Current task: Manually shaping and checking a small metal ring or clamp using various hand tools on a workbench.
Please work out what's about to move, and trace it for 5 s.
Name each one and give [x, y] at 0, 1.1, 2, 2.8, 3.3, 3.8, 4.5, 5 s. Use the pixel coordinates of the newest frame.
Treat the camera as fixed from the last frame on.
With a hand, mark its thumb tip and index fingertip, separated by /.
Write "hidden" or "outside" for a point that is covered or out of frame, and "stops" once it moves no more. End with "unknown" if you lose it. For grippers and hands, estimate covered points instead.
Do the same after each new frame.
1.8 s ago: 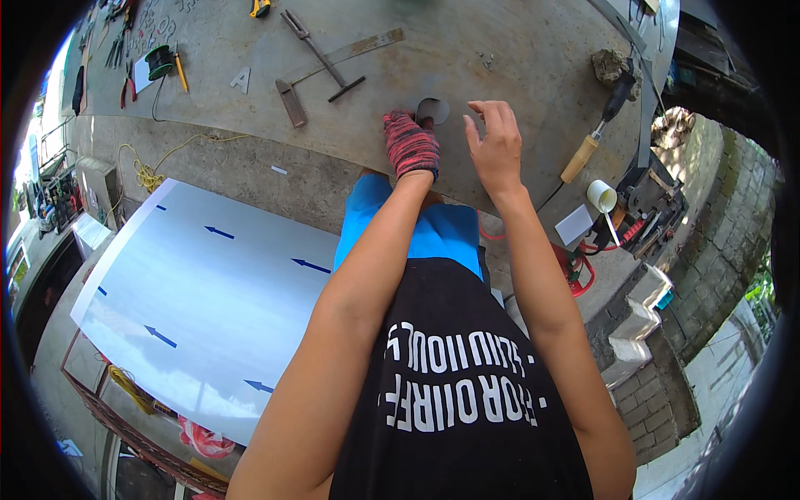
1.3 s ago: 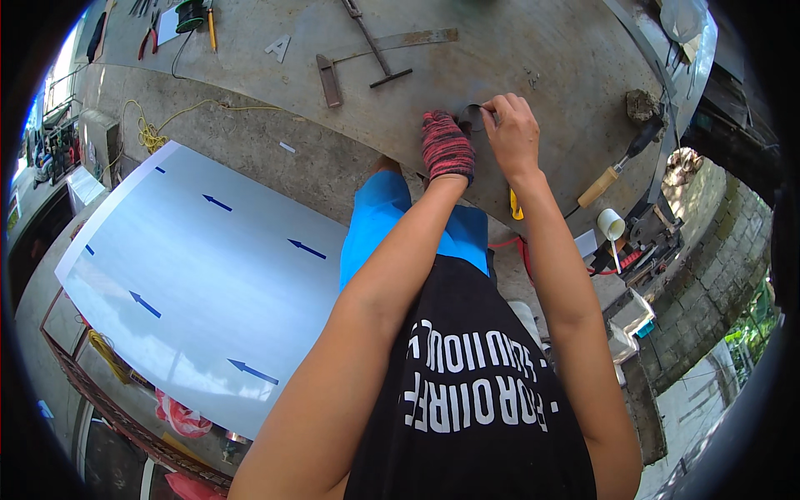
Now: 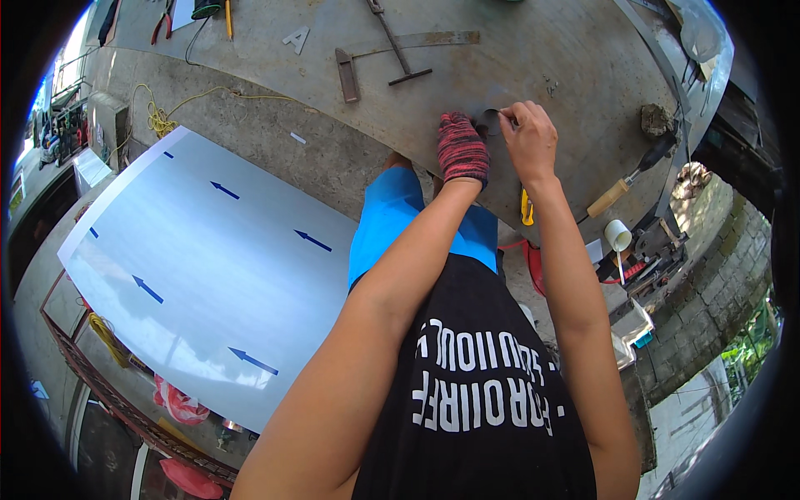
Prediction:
curved sheet-metal strip: [490, 120] [487, 119] [502, 113] [495, 158] [316, 104] [332, 88] [440, 102] [460, 105]
T-handle metal bending tool: [394, 41] [394, 41] [394, 41] [394, 41] [394, 41] [394, 29] [482, 82] [455, 78]
left hand: [479, 128]/[466, 121] [482, 125]/[465, 118] [485, 141]/[463, 110] [460, 183]/[449, 127] [286, 112]/[291, 99] [295, 93]/[305, 82] [418, 83]/[423, 77] [433, 85]/[446, 81]

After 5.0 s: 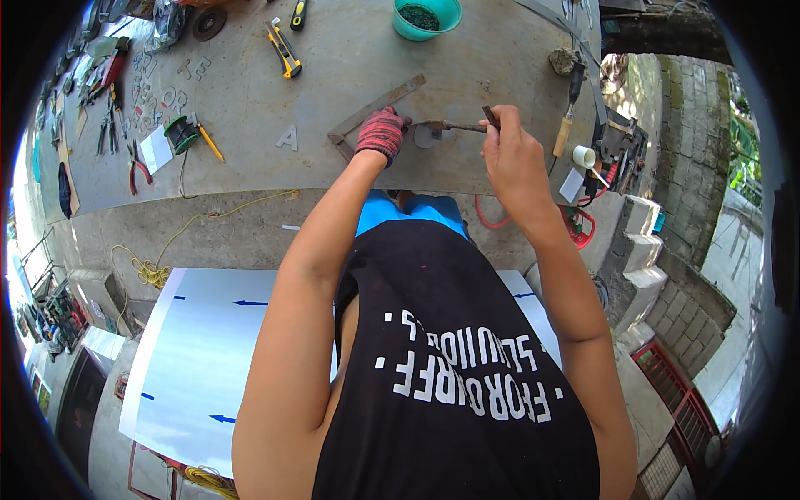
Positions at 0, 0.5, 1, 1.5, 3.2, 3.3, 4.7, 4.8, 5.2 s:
T-handle metal bending tool: [459, 126] [441, 125] [435, 124] [429, 124] [432, 124] [433, 124] [441, 125] stops
left hand: [402, 129]/[407, 121] [403, 129]/[409, 120] [401, 130]/[409, 119] [402, 127]/[408, 119] [411, 126]/[406, 119] [410, 127]/[406, 119] [419, 150]/[418, 139] [420, 151]/[418, 139] [409, 145]/[408, 133]
right hand: [488, 130]/[496, 117] [466, 123]/[472, 114] [465, 148]/[454, 107] [475, 139]/[452, 118] [468, 125]/[468, 126] [469, 125]/[468, 126] [466, 126]/[467, 130] stops

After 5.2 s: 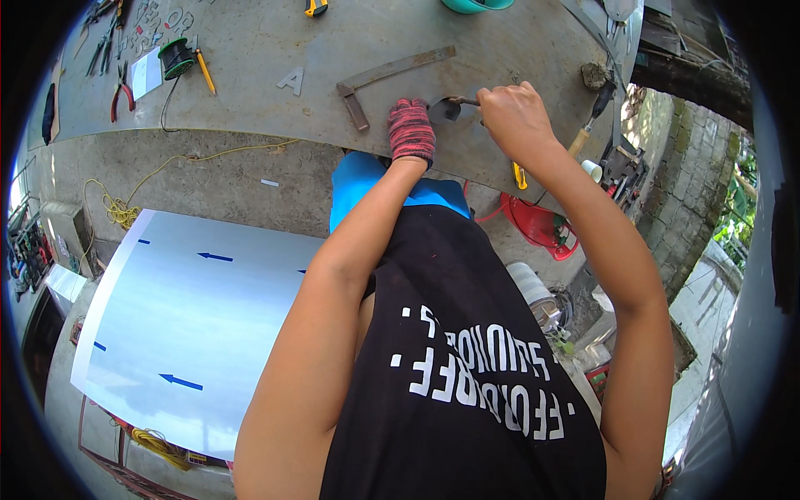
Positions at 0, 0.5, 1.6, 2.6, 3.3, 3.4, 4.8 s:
T-handle metal bending tool: [470, 101] [473, 106] [473, 108] [475, 110] [478, 113] [479, 114] [482, 123]
left hand: [421, 116]/[422, 104] [424, 110]/[427, 101] [433, 120]/[423, 113] [422, 118]/[418, 109] [433, 126]/[421, 112] [434, 127]/[421, 114] [429, 118]/[421, 110]
right hand: [492, 113]/[493, 114] [499, 116]/[498, 117] [493, 119]/[493, 118] [496, 119]/[495, 120] [490, 121]/[496, 119] [490, 121]/[496, 120] [494, 135]/[498, 131]

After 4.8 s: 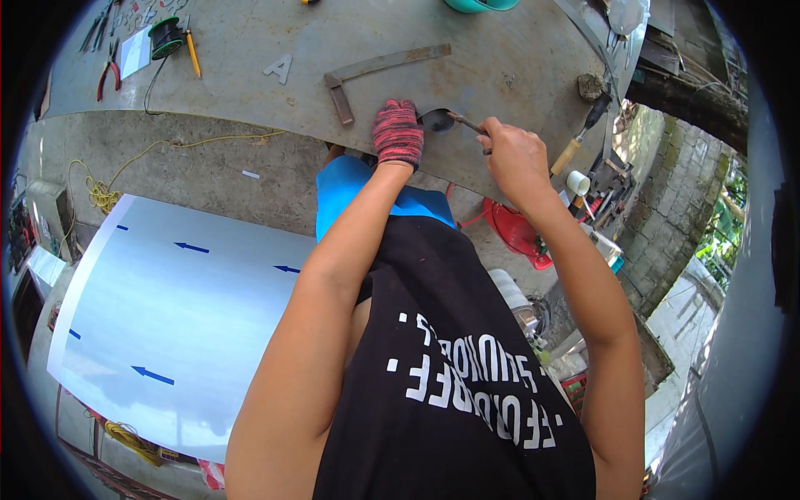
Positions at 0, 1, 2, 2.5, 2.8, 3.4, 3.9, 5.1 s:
curved sheet-metal strip: [436, 120] [421, 98] [421, 101] [421, 104] [421, 102] [423, 111] [421, 110] [428, 101]
T-handle metal bending tool: [471, 125] [488, 106] [472, 85] stops
left hand: [416, 117]/[409, 108] [399, 98]/[398, 89] [397, 98]/[397, 90] [405, 109]/[399, 100] [406, 110]/[400, 102] [404, 103]/[401, 99] [403, 106]/[400, 98] [418, 115]/[409, 106]
right hand: [484, 138]/[488, 134] [491, 143]/[499, 125] [433, 94]/[441, 94] [437, 93]/[440, 95] [433, 92]/[439, 92] [430, 101]/[436, 100] [427, 100]/[435, 95] [443, 97]/[447, 99]

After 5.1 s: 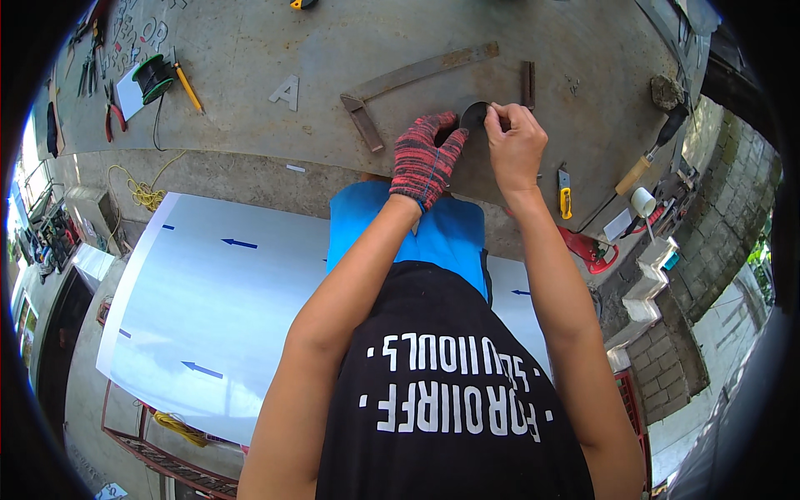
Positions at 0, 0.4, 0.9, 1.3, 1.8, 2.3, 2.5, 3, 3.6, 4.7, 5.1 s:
curved sheet-metal strip: [474, 115] [475, 117] [472, 115] [466, 111] [458, 111] [458, 104] [460, 104] [468, 105] [472, 108] [463, 106] [474, 111]
left hand: [463, 134]/[452, 120] [464, 136]/[452, 122] [463, 134]/[448, 126] [452, 131]/[443, 119] [445, 130]/[437, 118] [452, 118]/[439, 99] [452, 114]/[446, 98] [459, 106]/[456, 93] [468, 114]/[460, 103] [458, 124]/[443, 103] [467, 132]/[448, 113]
right hand: [492, 110]/[497, 112] [492, 110]/[498, 113] [490, 106]/[496, 104] [485, 103]/[490, 103] [477, 101]/[484, 103] [479, 99]/[486, 98] [474, 101]/[481, 96] [480, 105]/[490, 103] [480, 103]/[492, 101] [488, 90]/[488, 94] [488, 100]/[494, 98]

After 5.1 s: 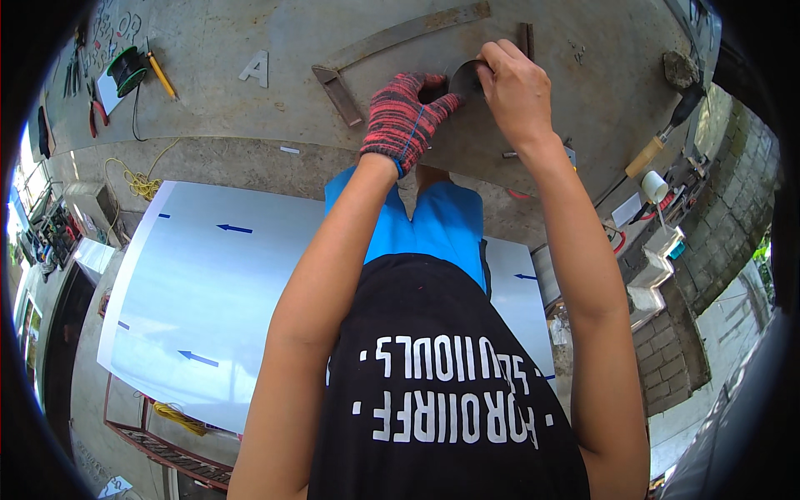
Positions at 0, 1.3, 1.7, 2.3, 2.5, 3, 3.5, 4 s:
left hand: [458, 101]/[437, 82] [462, 89]/[440, 79] [463, 89]/[444, 81] [464, 90]/[443, 80] [466, 92]/[443, 82] [458, 86]/[435, 82] [452, 86]/[429, 76] [446, 82]/[417, 68]

